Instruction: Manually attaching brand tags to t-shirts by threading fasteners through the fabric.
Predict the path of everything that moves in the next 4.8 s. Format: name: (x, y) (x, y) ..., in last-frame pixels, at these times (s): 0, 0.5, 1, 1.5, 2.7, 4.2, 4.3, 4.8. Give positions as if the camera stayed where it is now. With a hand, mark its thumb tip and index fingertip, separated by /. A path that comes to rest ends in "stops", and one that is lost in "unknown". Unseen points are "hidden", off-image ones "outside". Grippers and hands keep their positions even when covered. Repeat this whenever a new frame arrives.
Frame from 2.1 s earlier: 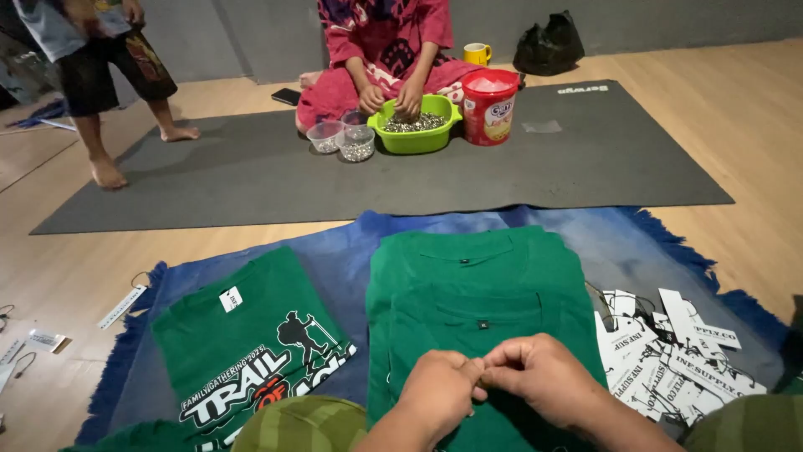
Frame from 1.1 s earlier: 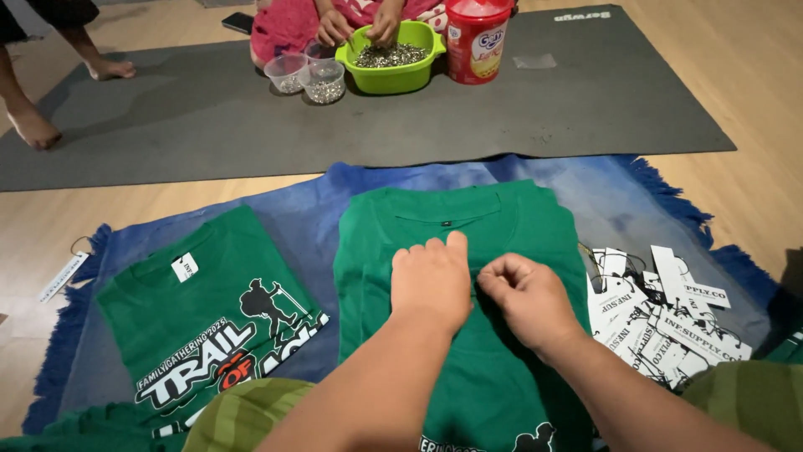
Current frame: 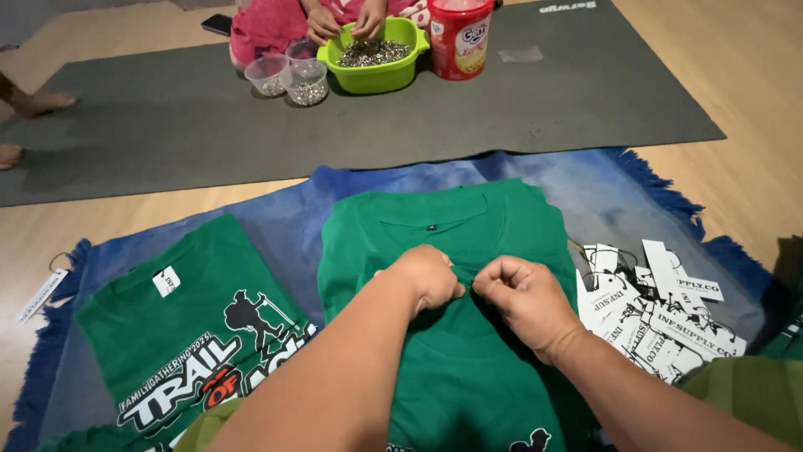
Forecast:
left hand: (445, 293)/(439, 288) (466, 300)/(457, 284) (459, 288)/(449, 275) (460, 290)/(448, 275) (455, 287)/(445, 271) (448, 293)/(442, 296) (448, 292)/(444, 296) (453, 285)/(457, 296)
right hand: (477, 287)/(474, 287) (479, 284)/(474, 284) (473, 296)/(465, 291) (474, 298)/(467, 292) (467, 294)/(464, 297) (460, 292)/(460, 300) stops

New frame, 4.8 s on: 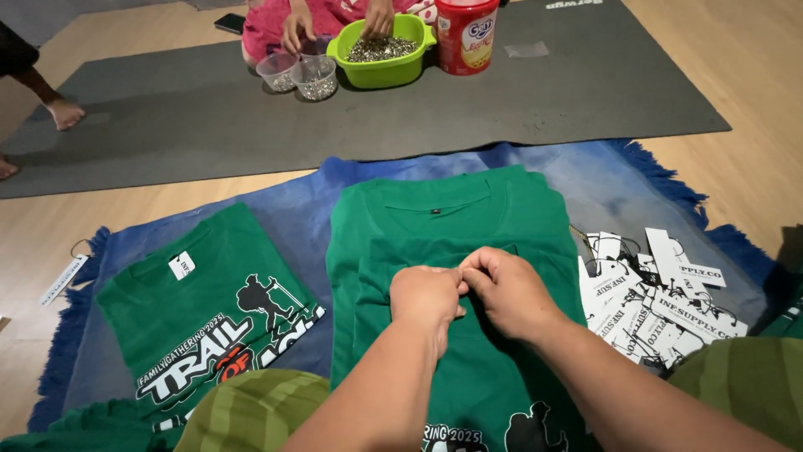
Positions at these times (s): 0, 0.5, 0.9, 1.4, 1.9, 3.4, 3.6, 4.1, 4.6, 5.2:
white brand tag with black string: hidden hidden hidden hidden hidden (472, 325) (465, 324) (491, 315) (468, 313) (471, 313)
left hand: (455, 268)/(459, 279) (452, 281)/(456, 286) (454, 283)/(458, 286) (449, 278)/(455, 281) (405, 275)/(414, 277) (437, 351)/(437, 358) (441, 345)/(440, 354) (428, 337)/(431, 347) (462, 359)/(472, 347) (457, 295)/(475, 334)
right hand: (461, 276)/(458, 286) (463, 279)/(460, 285) (462, 282)/(457, 286) (464, 277)/(463, 283) (469, 294)/(471, 290) (494, 296)/(490, 319) (477, 311)/(482, 322) (497, 303)/(484, 321) (474, 299)/(462, 319) (478, 281)/(466, 310)

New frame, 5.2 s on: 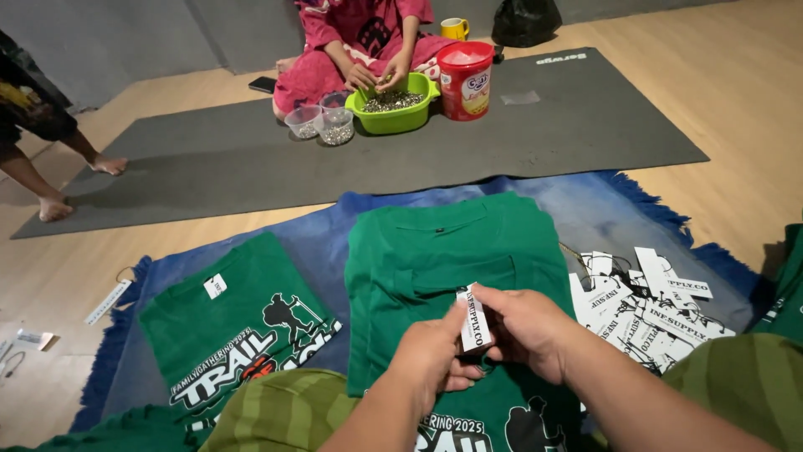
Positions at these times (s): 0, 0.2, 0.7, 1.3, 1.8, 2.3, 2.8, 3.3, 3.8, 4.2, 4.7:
white brand tag with black string: (473, 319) (469, 320) (458, 323) (462, 316) (457, 324) (474, 333) (473, 307) (482, 319) (478, 322) (476, 337) (473, 346)
left hand: (460, 302)/(478, 338) (466, 322)/(474, 332) (452, 327)/(461, 329) (459, 312)/(471, 308) (451, 327)/(450, 315) (464, 341)/(466, 333) (455, 294)/(463, 318) (447, 301)/(449, 306) (460, 324)/(468, 323) (467, 330)/(467, 324) (444, 341)/(438, 337)
right hand: (478, 289)/(468, 316) (483, 307)/(472, 317) (488, 306)/(483, 303) (474, 304)/(463, 322) (491, 298)/(487, 307) (512, 251)/(507, 259) (459, 328)/(453, 333) (479, 342)/(493, 319) (464, 308)/(476, 316) (472, 326)/(481, 307) (475, 313)/(478, 316)

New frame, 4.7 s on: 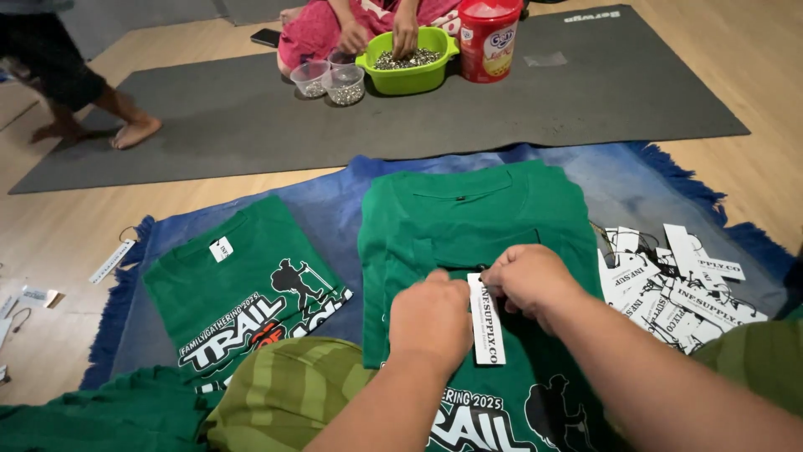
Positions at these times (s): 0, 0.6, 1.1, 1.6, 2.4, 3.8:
white brand tag with black string: (487, 319) (475, 293) (483, 284) (490, 283) (486, 284) (483, 274)
left hand: (459, 314)/(453, 309) (444, 332)/(447, 329) (453, 316)/(449, 310) (472, 303)/(462, 317) (449, 309)/(442, 314) (400, 265)/(394, 249)
right hand: (491, 286)/(494, 288) (501, 257)/(499, 274) (502, 258)/(506, 266) (507, 254)/(508, 262) (501, 252)/(509, 261) (522, 254)/(517, 234)

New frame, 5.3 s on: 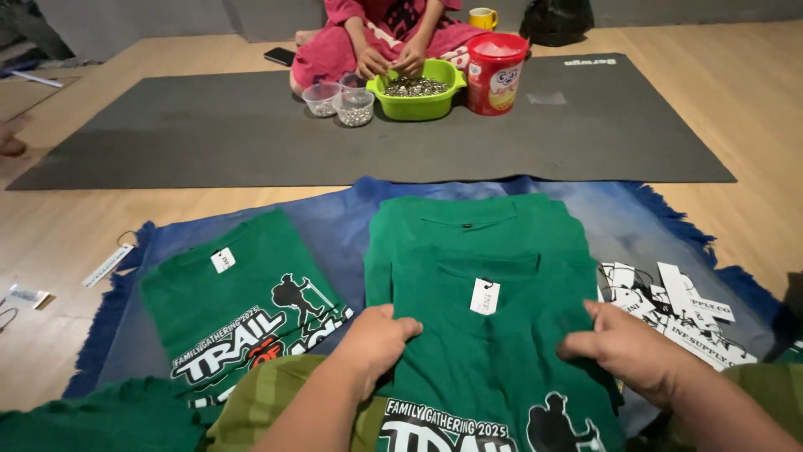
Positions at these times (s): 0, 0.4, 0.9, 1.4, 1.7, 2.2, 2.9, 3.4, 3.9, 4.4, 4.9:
green printed t-shirt: (492, 367) (403, 340) (256, 318) (226, 293) (227, 305) (233, 318) stops
white brand tag with black string: (484, 298) (360, 266) (213, 277) (192, 243) (195, 257) (204, 266) stops
green printed t-shirt: (477, 236) (477, 236) (477, 236) (477, 236) (477, 236) (477, 236) (477, 236) (477, 236) (475, 346) (482, 362) (482, 372)
left hand: (413, 329)/(420, 327) (305, 306)/(316, 296) (165, 300)/(147, 304) (145, 342)/(142, 349) (141, 379)/(143, 379) (236, 337)/(223, 299) (468, 394)/(483, 350) (472, 392)/(478, 363) (496, 405)/(483, 402) (484, 405)/(482, 318) (486, 406)/(482, 319)
right hand: (566, 353)/(553, 342) (439, 279)/(427, 269) (259, 269)/(254, 261) (272, 290)/(287, 261) (289, 305)/(293, 277) (291, 285)/(287, 255) (469, 341)/(478, 289) (510, 327)/(530, 283) (600, 342)/(614, 331) (607, 349)/(601, 350) (611, 353)/(609, 349)

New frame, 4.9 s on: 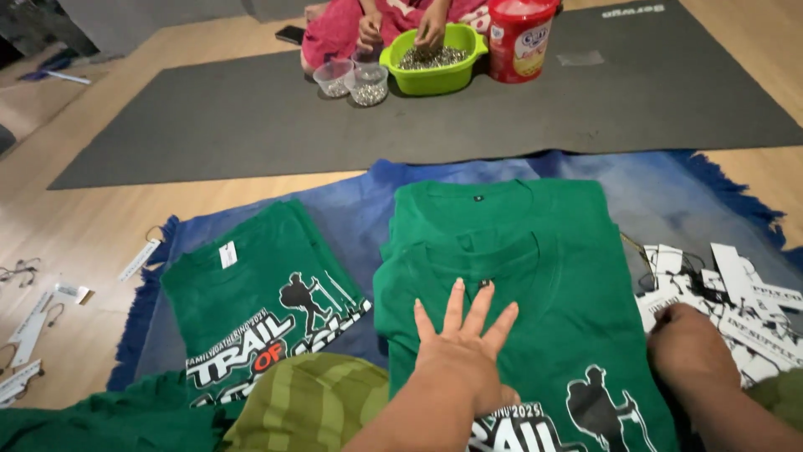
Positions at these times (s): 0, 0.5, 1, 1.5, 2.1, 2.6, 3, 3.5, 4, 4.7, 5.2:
white brand tag with black string: (665, 303) (658, 297) (528, 295) (496, 345) (452, 343) (464, 377) (462, 377) (467, 376) (510, 347) stops
left hand: (513, 403)/(508, 307) (515, 378)/(502, 317) (511, 344)/(512, 265) (511, 317)/(519, 316) (453, 320)/(449, 297) (470, 316)/(473, 323) (468, 325)/(470, 325) (463, 325)/(469, 328) (474, 311)/(476, 322) (483, 271)/(475, 264) (499, 273)/(470, 247)
right hand: (657, 340)/(655, 336) (650, 303)/(670, 298) (551, 309)/(553, 308) (521, 347)/(498, 299) (540, 299)/(539, 326) (584, 264)/(576, 286) (574, 277)/(566, 272) (616, 269)/(615, 255) (643, 245)/(646, 231) (511, 281)/(513, 270) (504, 271)/(512, 266)

